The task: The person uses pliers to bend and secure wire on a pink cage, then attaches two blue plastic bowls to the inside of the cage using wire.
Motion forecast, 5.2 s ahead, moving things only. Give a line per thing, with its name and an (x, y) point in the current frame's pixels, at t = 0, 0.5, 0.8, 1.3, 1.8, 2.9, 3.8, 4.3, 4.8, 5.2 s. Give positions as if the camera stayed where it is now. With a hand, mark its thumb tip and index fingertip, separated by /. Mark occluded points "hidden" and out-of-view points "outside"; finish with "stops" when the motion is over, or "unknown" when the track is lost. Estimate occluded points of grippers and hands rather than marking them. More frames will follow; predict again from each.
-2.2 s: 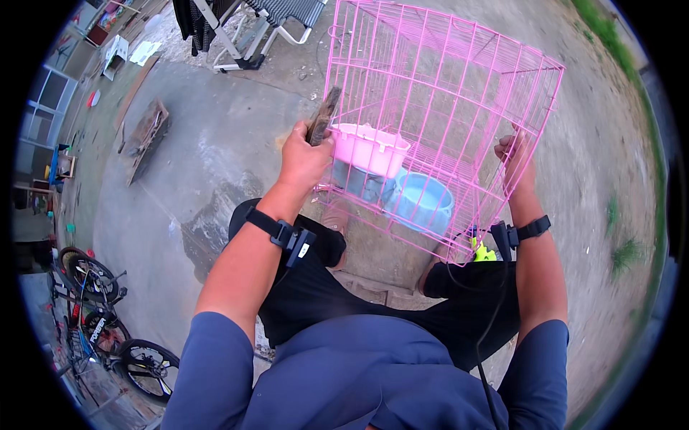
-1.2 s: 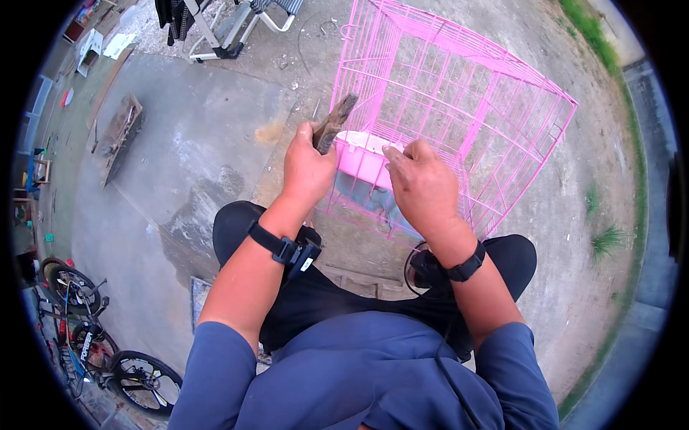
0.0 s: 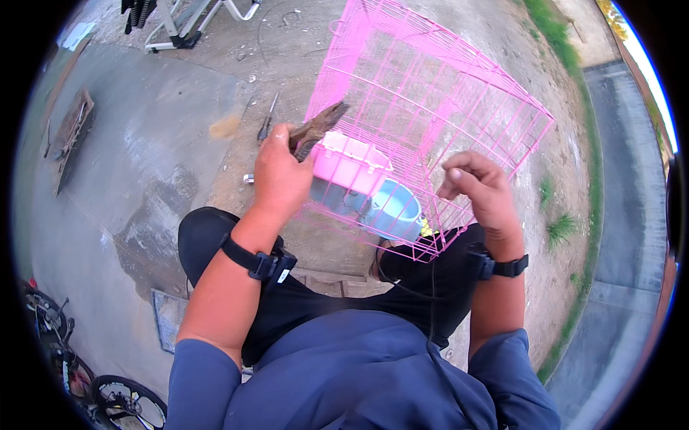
pink wire cage: (422, 129) (415, 127) (397, 140) (386, 145) (382, 152) (380, 160) (382, 164) stops
rusty pliers: (315, 129) (293, 128) (259, 136) (256, 146) (259, 149) (284, 246) (289, 238) (292, 240) (287, 241) (286, 245)
pink plastic bowl: (350, 163) (340, 160) (319, 170) (308, 181) (311, 178) (315, 177) (313, 179) (313, 181) stops
left hand: (307, 147)/(294, 132) (299, 140)/(284, 127) (272, 145)/(265, 140) (268, 154)/(259, 148) (265, 161)/(258, 149) (300, 272)/(294, 251) (298, 265)/(296, 243) (296, 269)/(299, 248) (295, 274)/(298, 256) (296, 278)/(299, 253)
right hand: (454, 169)/(445, 166) (493, 190)/(484, 189) (433, 158)/(422, 158) (352, 167)/(330, 170) (342, 164)/(323, 170) (352, 164)/(321, 162) (350, 167)/(320, 169) (348, 169)/(317, 174) (348, 169)/(316, 173) (347, 175)/(317, 177)

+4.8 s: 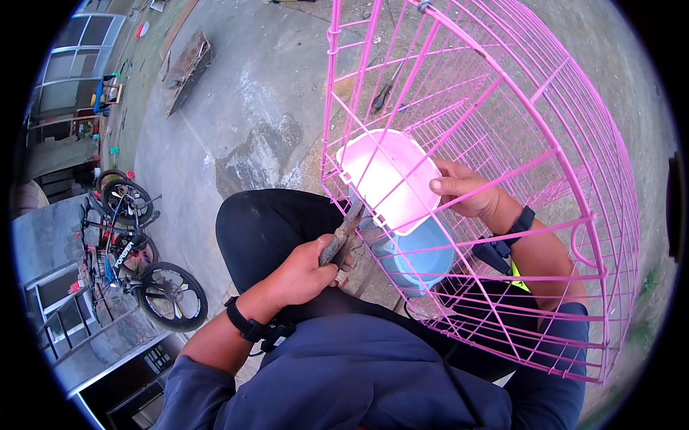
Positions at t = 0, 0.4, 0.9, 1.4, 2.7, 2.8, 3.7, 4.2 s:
rusty pliers: (341, 233) (340, 236) (343, 240) (348, 239) (330, 239) (337, 240) (329, 242) (355, 251)
left hand: (332, 269)/(348, 252) (332, 273)/(351, 248) (338, 277)/(356, 250) (353, 274)/(363, 252) (326, 261)/(327, 240) (327, 262)/(327, 241) (329, 273)/(333, 265) (351, 282)/(365, 271)
right hand: (432, 182)/(403, 170) (428, 190)/(404, 175) (426, 197)/(408, 174) (430, 193)/(405, 177) (433, 198)/(409, 171) stops

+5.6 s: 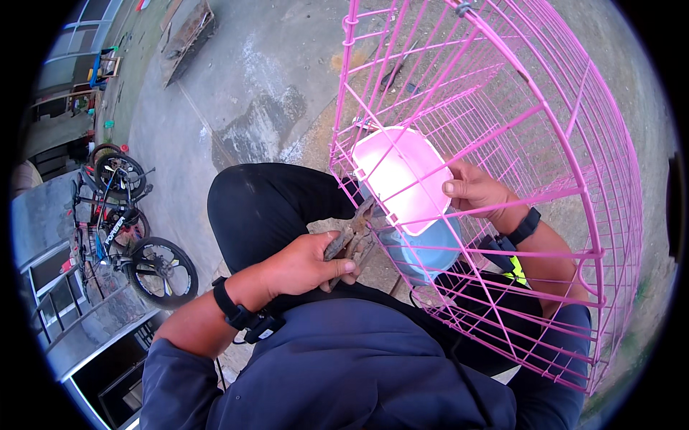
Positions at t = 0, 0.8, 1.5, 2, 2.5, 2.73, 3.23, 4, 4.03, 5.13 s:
pink wire cage: (490, 191) (491, 182) (490, 184) (490, 183) (487, 185) (488, 185) (489, 186) (505, 165) (508, 162) (520, 170)
rusty pliers: (353, 230) (357, 232) (361, 227) (359, 229) (357, 230) (360, 229) (365, 226) (373, 212) (374, 210) (407, 194)
pink plastic bowl: (403, 180) (401, 177) (404, 174) (403, 177) (400, 177) (402, 175) (407, 174) (427, 144) (426, 141) (429, 129)
left hand: (352, 264)/(358, 251) (353, 264)/(363, 257) (364, 259)/(367, 252) (362, 257)/(367, 248) (359, 258)/(360, 249) (364, 257)/(366, 247) (365, 260)/(370, 244) (375, 241)/(378, 236) (377, 240)/(380, 235) (411, 224)/(407, 226)
right hand: (444, 186)/(417, 164) (442, 181)/(415, 159) (443, 178)/(417, 164) (442, 180)/(416, 163) (439, 184)/(417, 153) (442, 180)/(419, 159) (447, 176)/(421, 163) (529, 209)/(516, 204) (533, 218)/(522, 211) (439, 176)/(456, 167)

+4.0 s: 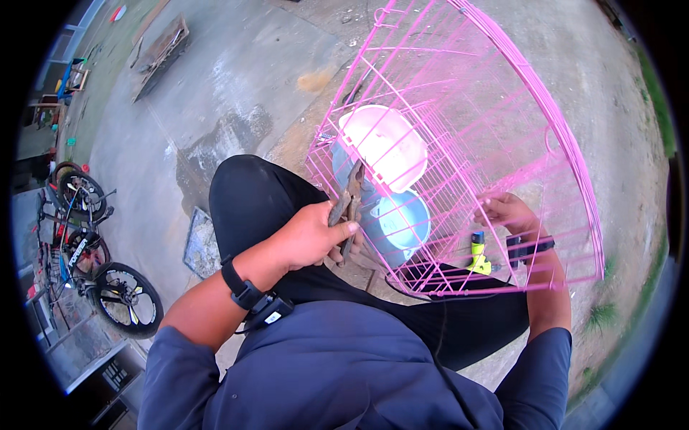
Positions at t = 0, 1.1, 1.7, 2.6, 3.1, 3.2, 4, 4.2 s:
pink wire cage: (458, 158) (470, 145) (469, 150) (459, 153) stops
rusty pliers: (349, 200) (378, 181) (377, 187) (383, 187) (383, 187) (383, 187) (379, 189) (379, 190)
pink plastic bowl: (383, 148) (393, 125) (387, 136) (377, 146) stops
left hand: (355, 226)/(356, 224) (385, 207)/(381, 211) (382, 223)/(382, 215) (373, 224)/(371, 208) (375, 224)/(371, 207) (374, 226)/(370, 207) (366, 229)/(363, 204) (365, 228)/(362, 205)
right hand: (487, 200)/(476, 199) (404, 162)/(418, 153) (410, 167)/(401, 137) (403, 171)/(398, 147) stops

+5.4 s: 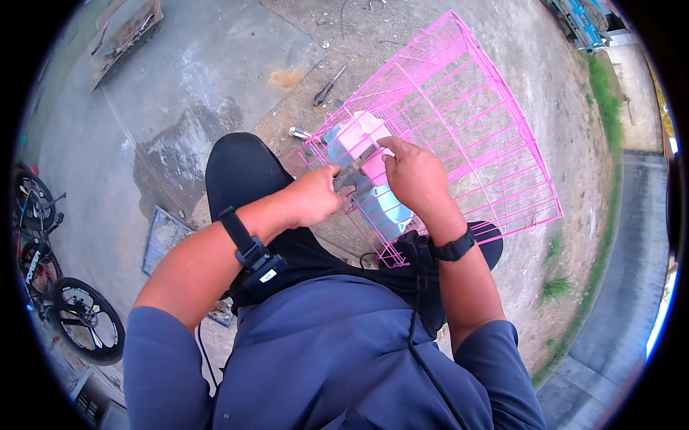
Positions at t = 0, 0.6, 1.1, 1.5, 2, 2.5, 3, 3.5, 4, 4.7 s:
left hand: (344, 201)/(344, 183) (342, 206)/(346, 178) (354, 210)/(353, 191) (353, 211)/(352, 193) (356, 209)/(355, 198) (351, 205)/(356, 198) (349, 201)/(362, 196) (348, 211)/(357, 200) (330, 212)/(332, 201) (330, 210)/(329, 208)
right hand: (387, 157)/(383, 145) (385, 157)/(381, 145) (385, 158)/(380, 145) (384, 160)/(380, 147) (385, 161)/(380, 148) (386, 160)/(381, 149) (385, 164)/(380, 152) (384, 167)/(378, 154) (378, 168)/(378, 154) (377, 171)/(371, 153)

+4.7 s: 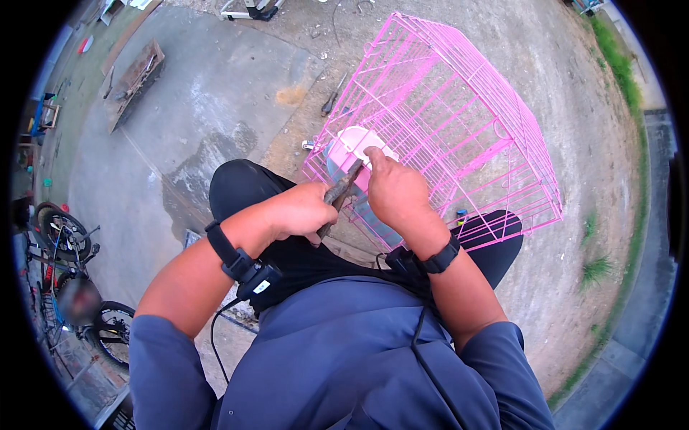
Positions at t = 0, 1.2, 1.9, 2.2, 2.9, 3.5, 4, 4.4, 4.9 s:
pink wire cage: (433, 140) (441, 136) (444, 131) (444, 131) (443, 131) (443, 132) (435, 136) (432, 138) (429, 141)
rusty pliers: (342, 189) (318, 149) (334, 138) (337, 134) (338, 134) (329, 154) (339, 190) (349, 195) (349, 199)
left hand: (336, 218)/(336, 216) (295, 155)/(318, 126) (317, 144)/(339, 115) (320, 138)/(339, 112) (323, 134)/(340, 114) (308, 140)/(316, 135) (329, 223)/(338, 215) (347, 222)/(351, 217) (345, 225)/(348, 221)
right hand: (379, 174)/(372, 157) (379, 166)/(371, 148) (381, 159)/(373, 138) (381, 161)/(374, 138) (380, 160)/(375, 139) (379, 162)/(374, 140) (380, 161)/(373, 149) (382, 166)/(376, 155) (379, 172)/(374, 160)

